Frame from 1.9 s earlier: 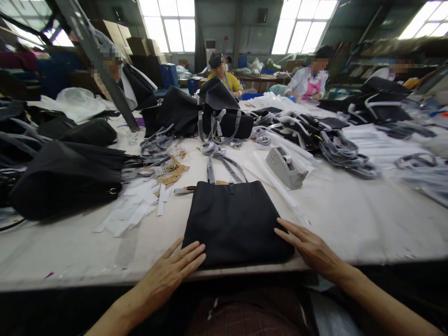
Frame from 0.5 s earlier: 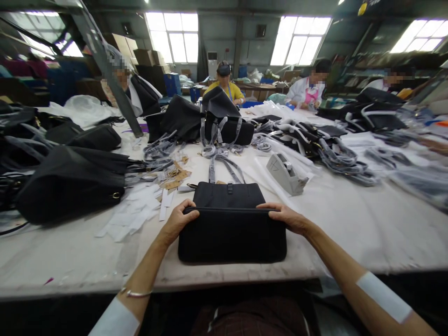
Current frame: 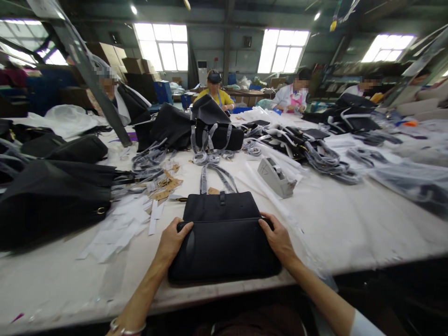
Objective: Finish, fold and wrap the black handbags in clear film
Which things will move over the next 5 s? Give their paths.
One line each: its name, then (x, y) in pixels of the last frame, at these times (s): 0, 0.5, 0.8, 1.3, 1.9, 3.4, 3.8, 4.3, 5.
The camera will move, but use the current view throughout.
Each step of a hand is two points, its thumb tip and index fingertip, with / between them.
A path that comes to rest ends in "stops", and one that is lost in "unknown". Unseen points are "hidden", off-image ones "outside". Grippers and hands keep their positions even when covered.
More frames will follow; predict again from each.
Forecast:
white paper strip: hidden hidden hidden (253, 182) (209, 214) hidden hidden hidden hidden
left hand: (192, 223)/(186, 228) (217, 240)/(221, 223) (222, 237)/(222, 220) (222, 233)/(224, 219) (225, 236)/(221, 221) (196, 230)/(192, 225) (194, 226)/(183, 228) (193, 223)/(182, 230) (163, 266)/(189, 243)
right hand: (261, 219)/(260, 214) (258, 219)/(255, 215) (219, 223)/(218, 208) (258, 195)/(259, 185) (236, 218)/(231, 218) (260, 226)/(264, 220) (263, 225)/(268, 218) (263, 222)/(269, 224) (283, 249)/(263, 235)

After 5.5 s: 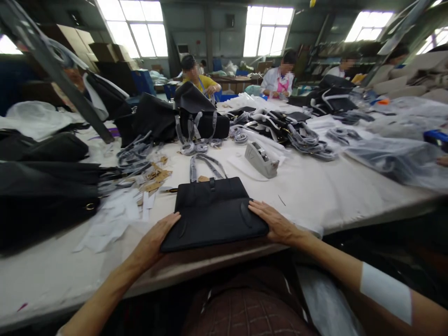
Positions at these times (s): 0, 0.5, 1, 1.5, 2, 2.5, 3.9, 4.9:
black handbag with gold clasp: (214, 216) (214, 210) (215, 204) (215, 201) (215, 201) (216, 198) (215, 184) (213, 195)
left hand: (170, 237)/(181, 217) (180, 204)/(174, 205) (212, 202)/(211, 194) (202, 209)/(200, 195) (198, 194)/(197, 189) (201, 191)/(200, 192) (225, 194)/(223, 195) (213, 227)/(217, 220)
right hand: (259, 231)/(248, 208) (241, 187)/(247, 196) (232, 184)/(237, 175) (219, 193)/(218, 187) (216, 191)/(219, 183) (220, 224)/(213, 193) (230, 189)/(220, 182) (232, 202)/(217, 186)

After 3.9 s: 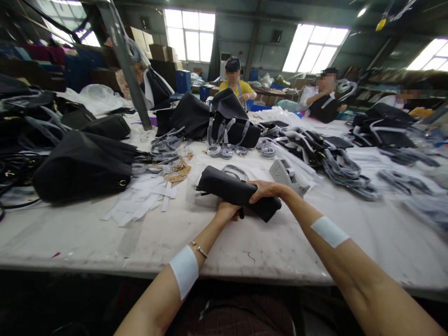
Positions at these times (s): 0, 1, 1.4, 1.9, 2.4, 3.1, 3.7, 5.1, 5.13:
black handbag with gold clasp: (237, 192) (233, 203) stops
left hand: (243, 205)/(241, 205) (230, 238)/(234, 231) (236, 210)/(240, 223) (236, 214)/(230, 206) (232, 205)/(232, 208) (234, 207)/(232, 207) (234, 202)/(232, 205) (224, 224)/(230, 212) (224, 225)/(230, 213)
right hand: (253, 203)/(242, 192) (251, 217)/(238, 195) (249, 221)/(239, 199) (248, 221)/(236, 203) (246, 224)/(233, 205) (245, 226)/(238, 208) (235, 226)/(234, 211) (233, 214)/(235, 217) (233, 214)/(234, 217)

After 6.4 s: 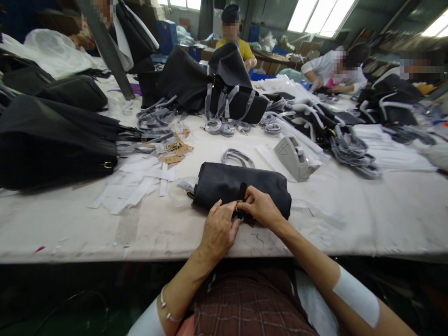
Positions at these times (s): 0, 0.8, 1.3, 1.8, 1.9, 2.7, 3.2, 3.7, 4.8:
clear film strip: (315, 213) (315, 213) (315, 213) (315, 213) (315, 213) (315, 213) (315, 213) (335, 223) (246, 190)
left hand: (237, 219)/(240, 203) (234, 205)/(238, 206) (235, 200)/(237, 200) (235, 197)/(239, 197) (239, 197)/(244, 195) (240, 211)/(247, 186) (244, 212)/(249, 185) (245, 212)/(249, 184) (228, 182)/(231, 175)
right hand: (240, 204)/(246, 201) (238, 202)/(245, 198) (244, 206)/(244, 197) (249, 200)/(246, 199) (249, 201)/(246, 200) (305, 209)/(305, 197) (299, 200)/(292, 189) (318, 208)/(317, 214) (248, 193)/(245, 180)

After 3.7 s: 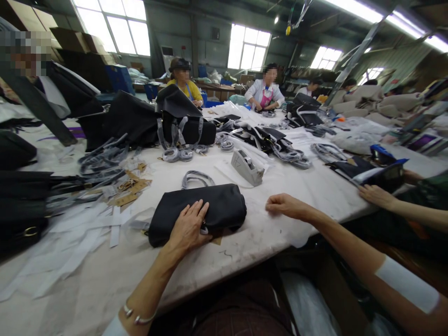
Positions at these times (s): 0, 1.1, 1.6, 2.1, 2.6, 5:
clear film strip: (283, 217) (206, 211) (201, 209) (197, 209) (194, 212) (190, 214)
left hand: (210, 233)/(209, 204) (184, 208)/(187, 200) (118, 213)/(118, 206) (160, 206)/(169, 201) (133, 226)/(133, 220) unknown
right hand: (267, 208)/(269, 213) (209, 213)/(204, 201) (207, 212)/(206, 214) (205, 215)/(203, 214) (204, 215)/(203, 215) (210, 216)/(202, 203)

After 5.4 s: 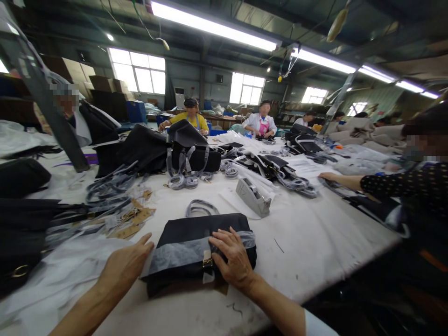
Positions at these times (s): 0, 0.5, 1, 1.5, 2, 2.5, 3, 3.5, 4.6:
clear film strip: (194, 252) (193, 252) (198, 253) (197, 253) (199, 246) (195, 250) (212, 248) (212, 246) (213, 242)
left hand: (139, 252)/(150, 253) (146, 255)/(154, 255) (150, 259)/(158, 257) (159, 256)/(152, 262) (153, 247)/(151, 250) (151, 255)/(152, 255) (144, 280)/(144, 297) (138, 260)/(136, 264) (190, 240)/(200, 232)
right hand: (216, 255)/(208, 241) (216, 255)/(208, 240) (212, 261)/(204, 245) (207, 271)/(200, 250) unknown

